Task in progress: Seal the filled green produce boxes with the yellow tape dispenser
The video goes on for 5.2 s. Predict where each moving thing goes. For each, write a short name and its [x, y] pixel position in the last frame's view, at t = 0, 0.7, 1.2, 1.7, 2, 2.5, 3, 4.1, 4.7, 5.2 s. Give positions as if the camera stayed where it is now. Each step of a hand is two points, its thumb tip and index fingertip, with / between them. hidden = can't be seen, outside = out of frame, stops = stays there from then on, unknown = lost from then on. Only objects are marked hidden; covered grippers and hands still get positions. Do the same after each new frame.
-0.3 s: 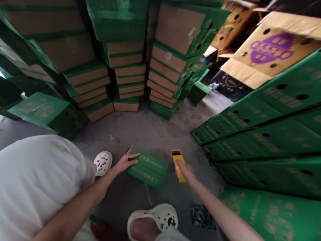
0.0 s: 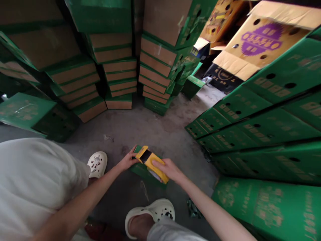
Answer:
green produce box: [145, 172] [148, 168] [148, 168] [148, 168] [148, 168] [145, 168] hidden [150, 167] stops
yellow tape dispenser: [152, 165] [152, 173] [149, 169] [147, 162] [146, 163] [144, 161] [146, 161] [175, 175] [190, 187] [204, 195]
left hand: [141, 160]/[143, 155] [141, 153]/[142, 157] [139, 161]/[141, 161] [131, 147]/[131, 149] [119, 143]/[119, 145] [131, 151]/[131, 149] unknown
right hand: [155, 160]/[157, 169] [152, 166]/[153, 173] [151, 167]/[154, 172] [152, 160]/[157, 170] [151, 162]/[158, 170] [148, 161]/[156, 168] [147, 159]/[155, 170] [170, 174]/[180, 183] [186, 187]/[193, 196] [203, 197]/[213, 204]

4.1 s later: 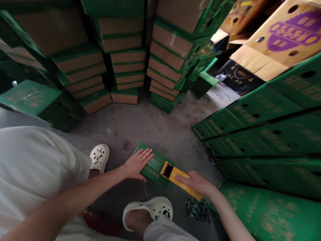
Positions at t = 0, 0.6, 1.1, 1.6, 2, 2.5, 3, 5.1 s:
green produce box: [152, 166] [150, 166] [150, 166] [151, 166] [151, 162] [150, 157] [150, 157] [136, 154]
yellow tape dispenser: [181, 179] [194, 193] [209, 203] [179, 184] [186, 181] [165, 163] [160, 161] [145, 153]
left hand: [147, 182]/[153, 155] [153, 180]/[163, 166] [153, 181]/[163, 166] [151, 185]/[164, 165] [155, 174]/[158, 150] [147, 148]/[149, 151] [147, 153]/[146, 156] [133, 140]/[131, 135]
right hand: [173, 175]/[183, 185] [189, 190]/[196, 200] [208, 202]/[217, 211] [174, 179]/[179, 181] [185, 178]/[191, 189] [166, 162]/[171, 169] [160, 160]/[165, 166] [144, 154]/[147, 156]

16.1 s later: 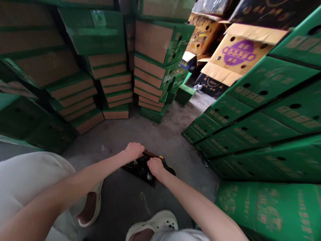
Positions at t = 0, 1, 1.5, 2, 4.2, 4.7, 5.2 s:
left hand: [141, 155]/[141, 152] [135, 162]/[141, 152] [139, 164]/[142, 155] [136, 168]/[145, 156] [125, 171]/[130, 165] [124, 177]/[124, 170] [129, 165]/[128, 157]
right hand: [151, 165]/[150, 166] [154, 166]/[152, 167] [155, 180]/[152, 176] [150, 170]/[147, 165] [142, 183]/[148, 182] [147, 189]/[147, 184] [147, 179]/[148, 175]

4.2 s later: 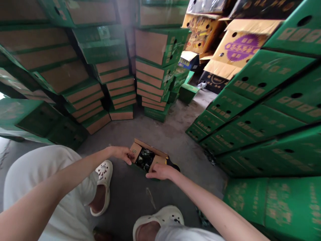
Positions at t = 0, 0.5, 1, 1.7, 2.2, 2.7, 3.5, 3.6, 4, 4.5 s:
yellow tape dispenser: [173, 165] [173, 165] [173, 165] [173, 165] [173, 165] [173, 165] [169, 165] [169, 165] [172, 156] [164, 156]
left hand: [131, 165]/[135, 161] [130, 170]/[130, 165] [134, 161]/[134, 154] [135, 157]/[132, 143] [135, 153]/[132, 142] [133, 149]/[134, 142] [136, 155]/[139, 148] [137, 154]/[139, 148] [137, 152]/[138, 148] [135, 151]/[137, 150]
right hand: [146, 175]/[153, 176] [151, 182]/[151, 178] [151, 173]/[152, 170] [152, 156]/[148, 148] [148, 170]/[146, 157] [151, 168]/[144, 158] unknown

